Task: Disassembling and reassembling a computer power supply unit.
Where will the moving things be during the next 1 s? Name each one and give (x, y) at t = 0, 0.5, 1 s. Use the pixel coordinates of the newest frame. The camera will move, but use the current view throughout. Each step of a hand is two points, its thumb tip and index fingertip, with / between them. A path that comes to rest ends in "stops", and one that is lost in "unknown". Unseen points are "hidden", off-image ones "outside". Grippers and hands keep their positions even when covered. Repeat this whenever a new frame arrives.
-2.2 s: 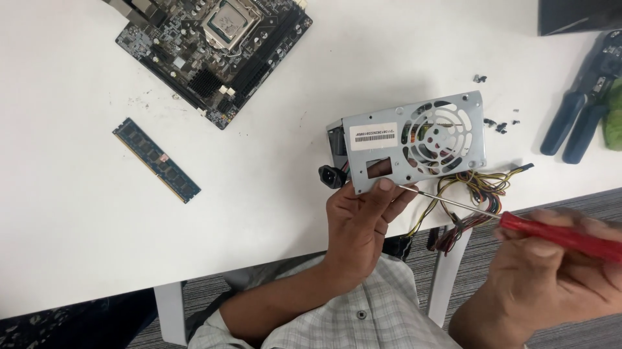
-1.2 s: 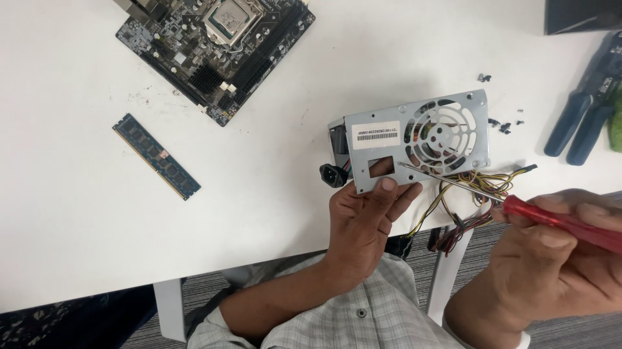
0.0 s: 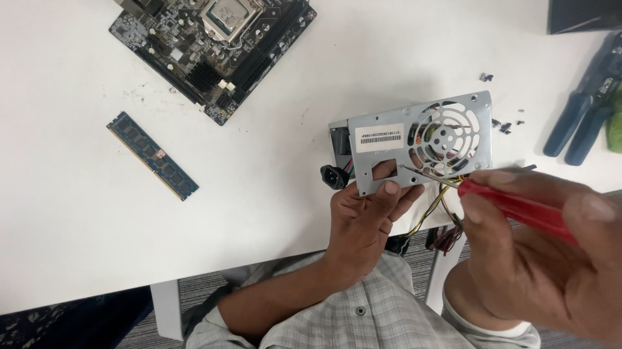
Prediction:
right hand: (490, 154)/(531, 165) (442, 159)/(478, 156) (483, 198)/(507, 176)

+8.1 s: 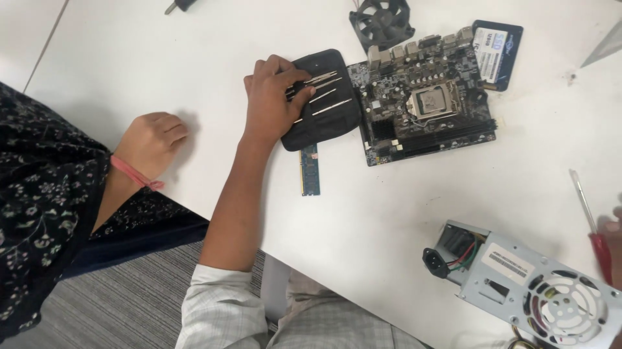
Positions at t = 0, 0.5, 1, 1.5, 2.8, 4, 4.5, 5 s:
grey metal power supply unit with cables: (530, 289) (530, 289) (530, 289) (530, 289) outside hidden (621, 288) (621, 288)
black screwdriver bit case: (319, 101) (333, 98) (336, 106) (399, 145) (399, 145) hidden hidden hidden
left hand: (313, 91)/(309, 80) (318, 88)/(314, 76) (308, 79)/(306, 77) (319, 77)/(294, 51) outside unknown

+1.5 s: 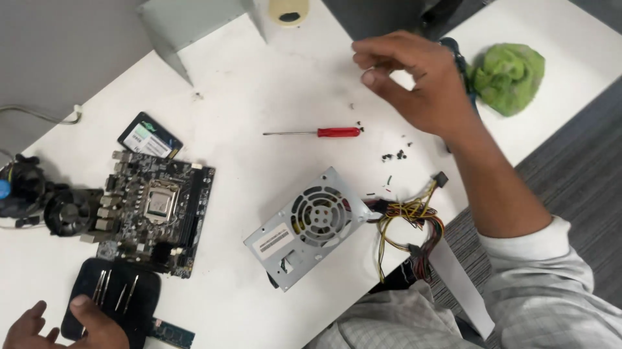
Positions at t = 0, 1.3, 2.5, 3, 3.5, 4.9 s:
grey metal power supply unit with cables: (305, 228) (343, 176) hidden (289, 179) stops
left hand: (78, 298)/(45, 312) (344, 222)/(317, 152) unknown
right hand: (365, 74)/(358, 47) (421, 165)/(436, 139) (393, 164)/(408, 131) (416, 85)/(417, 81) (431, 78)/(445, 60) unknown

